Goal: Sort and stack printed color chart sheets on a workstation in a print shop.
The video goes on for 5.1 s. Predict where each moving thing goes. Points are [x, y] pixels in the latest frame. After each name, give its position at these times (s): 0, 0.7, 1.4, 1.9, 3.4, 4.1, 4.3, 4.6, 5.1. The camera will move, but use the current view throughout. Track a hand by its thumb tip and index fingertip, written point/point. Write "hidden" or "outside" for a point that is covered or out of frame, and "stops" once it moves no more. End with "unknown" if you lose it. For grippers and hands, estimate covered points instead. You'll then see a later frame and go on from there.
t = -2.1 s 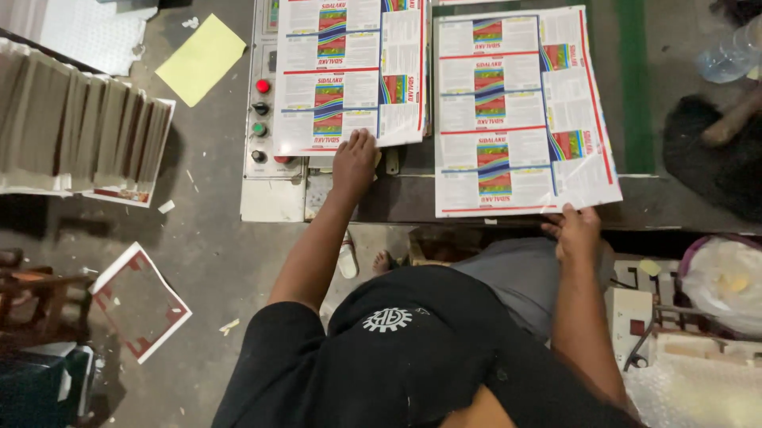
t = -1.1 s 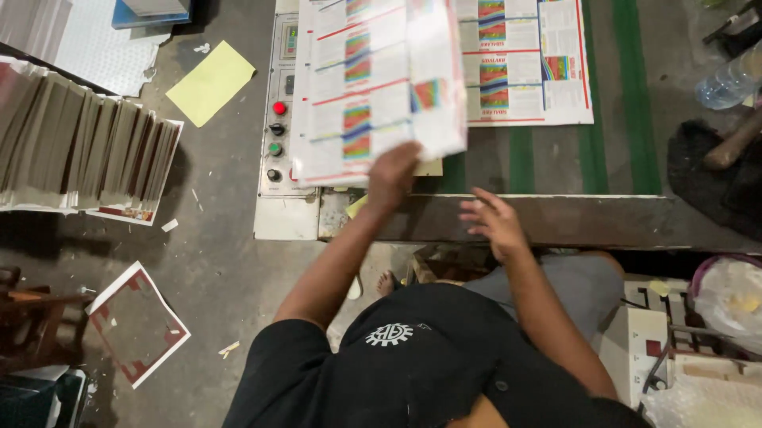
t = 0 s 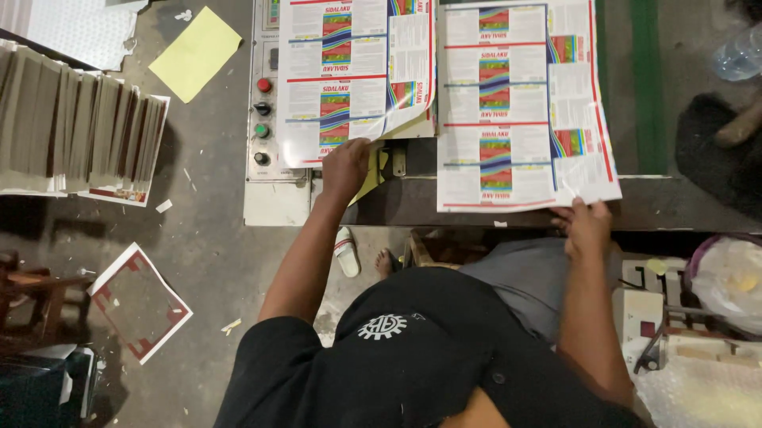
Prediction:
printed color sheet: [522, 105] [516, 19] [516, 19] hidden hidden hidden hidden hidden hidden
printed color sheet: [357, 71] [409, 110] [541, 138] [522, 119] [489, 5] hidden hidden hidden hidden
printed color sheet: hidden [355, 65] [355, 65] [355, 65] [437, 148] [513, 122] [515, 104] [562, 93] [562, 93]
printed color sheet: hidden hidden hidden hidden [333, 89] [356, 83] [351, 73] [382, 88] [495, 128]
left hand: [369, 147]/[369, 143] [450, 213]/[454, 199] [379, 155]/[376, 137] [370, 148]/[370, 141] [380, 166]/[368, 137] [356, 159]/[349, 160] [335, 139]/[339, 136] [397, 178]/[403, 163] [415, 190]/[417, 179]
right hand: [577, 197]/[578, 189] [470, 203]/[463, 195] [590, 236]/[589, 227] [563, 212]/[560, 205] [562, 228]/[562, 214] [573, 193]/[572, 185] [570, 184]/[569, 175] [513, 209]/[510, 198] [526, 214]/[523, 205]

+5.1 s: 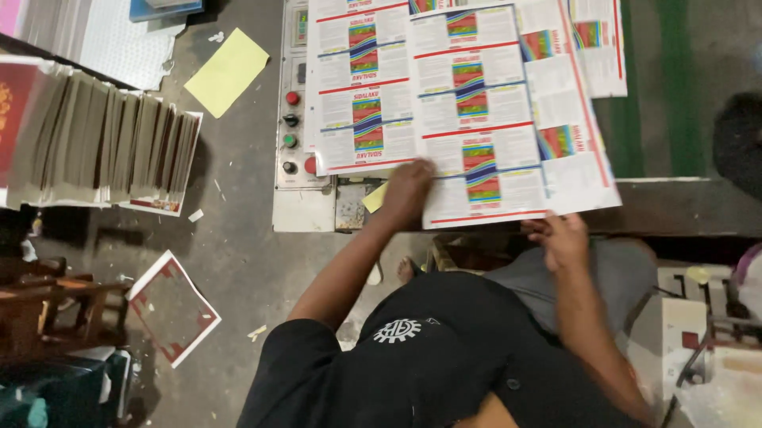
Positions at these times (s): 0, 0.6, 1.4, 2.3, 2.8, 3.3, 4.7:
printed color sheet: [506, 113] [599, 157] [589, 34] [589, 34] hidden hidden hidden
printed color sheet: [363, 77] [398, 81] [417, 94] [586, 147] [590, 133] [600, 66] [600, 66]
printed color sheet: hidden hidden outside outside [390, 73] [381, 62] [564, 158]
left hand: [430, 185]/[433, 173] [391, 150]/[391, 147] [431, 190]/[435, 178] [401, 162]/[386, 133] [381, 153]/[379, 159] [370, 137]/[372, 126] [388, 149]/[384, 152]
right hand: [548, 211]/[546, 202] [609, 263]/[605, 253] [548, 202]/[547, 193] [619, 248]/[620, 239] [593, 235]/[594, 226] [578, 213]/[583, 203] [614, 254]/[612, 245]

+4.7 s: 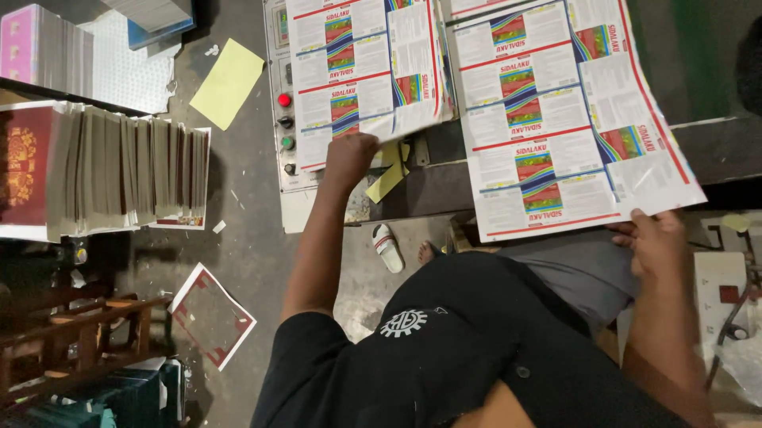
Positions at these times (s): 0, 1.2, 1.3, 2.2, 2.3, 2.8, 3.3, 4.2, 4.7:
printed color sheet: [562, 117] [549, 2] [549, 2] hidden hidden hidden hidden hidden hidden
printed color sheet: [367, 69] [436, 112] [468, 105] [554, 97] [550, 84] [539, 41] outside outside hidden
printed color sheet: hidden [319, 64] [319, 64] [367, 79] [369, 79] [364, 74] [415, 105] [556, 101] [538, 53]
printed color sheet: hidden hidden hidden hidden hidden hidden [317, 1] [352, 63] [352, 74]
left hand: [376, 141]/[373, 145] [436, 181]/[439, 170] [411, 163]/[412, 150] [385, 148]/[384, 145] [387, 150]/[385, 147] [389, 153]/[387, 148] [464, 206]/[469, 187] [382, 161]/[370, 144] [372, 151]/[374, 148]
right hand: [634, 210]/[631, 200] [533, 182]/[528, 174] [562, 181]/[558, 174] [617, 184]/[615, 175] [616, 166]/[612, 158] [601, 108]/[596, 104] [490, 185]/[484, 182] [634, 203]/[631, 190] [604, 135]/[601, 131]

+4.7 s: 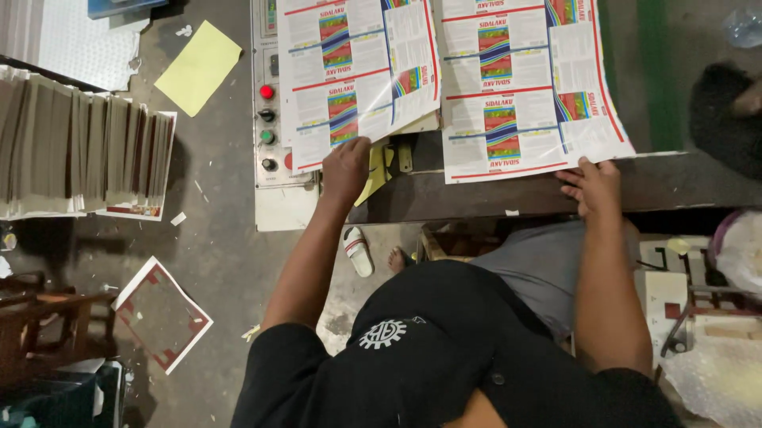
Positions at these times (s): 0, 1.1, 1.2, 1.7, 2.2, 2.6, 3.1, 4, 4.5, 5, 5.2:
printed color sheet: [530, 74] outside outside hidden hidden hidden hidden hidden hidden hidden hidden
printed color sheet: [360, 71] [531, 122] [538, 119] [537, 108] [569, 42] [569, 42] [569, 42] hidden hidden hidden hidden
printed color sheet: hidden [355, 49] [355, 49] [360, 67] [353, 53] [425, 110] [528, 120] [540, 89] [582, 40] stops
printed color sheet: hidden hidden hidden hidden hidden [310, 63] [310, 63] [358, 65] [400, 95] [476, 124] [531, 125]
left hand: [364, 150]/[366, 148] [385, 157]/[363, 118] [371, 152]/[362, 124] [363, 144]/[360, 148] [351, 130]/[354, 120] [453, 218]/[459, 200] [386, 164]/[379, 135] [359, 140]/[363, 139] [441, 196]/[446, 184] [401, 164]/[394, 147] [380, 160]/[380, 136]
right hand: [581, 158]/[578, 154] [593, 214]/[592, 205] [600, 220]/[600, 210] [583, 207]/[579, 199] [560, 182]/[562, 172] [485, 191]/[478, 188] [583, 212]/[581, 203] [584, 176]/[583, 168] [496, 196]/[492, 184] [549, 202]/[543, 197] [584, 215]/[581, 208]

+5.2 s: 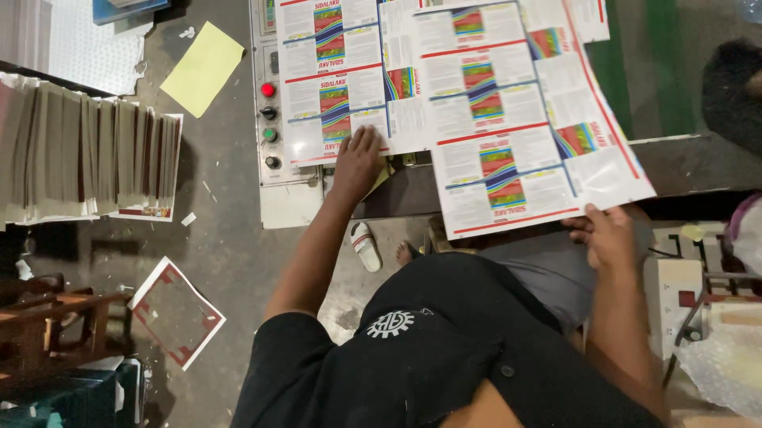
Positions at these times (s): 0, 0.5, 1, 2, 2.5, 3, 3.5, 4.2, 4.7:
printed color sheet: [524, 117] [549, 126] [534, 69] [523, 13] [523, 13] hidden hidden hidden hidden
printed color sheet: [351, 69] [361, 69] [361, 71] [488, 113] [540, 123] [534, 76] [527, 21] stops
printed color sheet: hidden hidden hidden [341, 58] [341, 58] [355, 59] [340, 55] [466, 102] [544, 109]
left hand: [378, 158]/[377, 134] [369, 139]/[370, 132] [376, 150]/[376, 144] [392, 149]/[371, 115] [369, 138]/[373, 132] [367, 135]/[360, 139] [340, 117]/[339, 110] [418, 168]/[417, 153] [386, 153]/[384, 137]
right hand: [587, 205]/[584, 198] [611, 221]/[605, 216] [583, 154]/[578, 151] [569, 202]/[563, 197] [602, 219]/[598, 216] [587, 152]/[583, 151] [545, 184]/[541, 173] [550, 184]/[545, 176] [607, 207]/[603, 198]

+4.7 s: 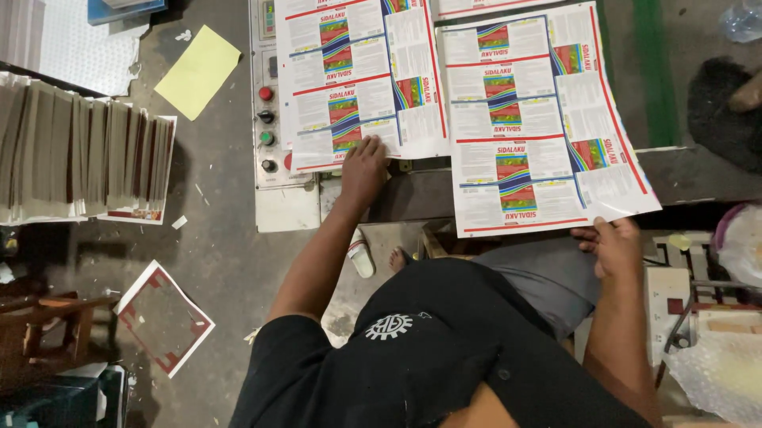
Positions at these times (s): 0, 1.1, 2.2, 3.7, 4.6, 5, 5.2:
printed color sheet: [538, 121] [523, 15] outside hidden hidden hidden hidden
printed color sheet: [363, 71] [356, 56] [507, 80] outside hidden hidden hidden
printed color sheet: hidden hidden [339, 52] [463, 103] [518, 39] [513, 12] [513, 12]
printed color sheet: hidden hidden hidden [316, 48] [345, 52] [382, 89] [398, 102]
left hand: [383, 159]/[381, 144] [372, 164]/[373, 153] [395, 155]/[368, 121] [422, 150]/[425, 139] [371, 128]/[370, 133] [426, 175]/[428, 163] [458, 198]/[459, 186]
right hand: [597, 217]/[592, 208] [572, 80]/[568, 74] [569, 172]/[564, 167] [534, 185]/[529, 176] [571, 115]/[567, 107] [494, 168]/[489, 157] [476, 173]/[469, 167]

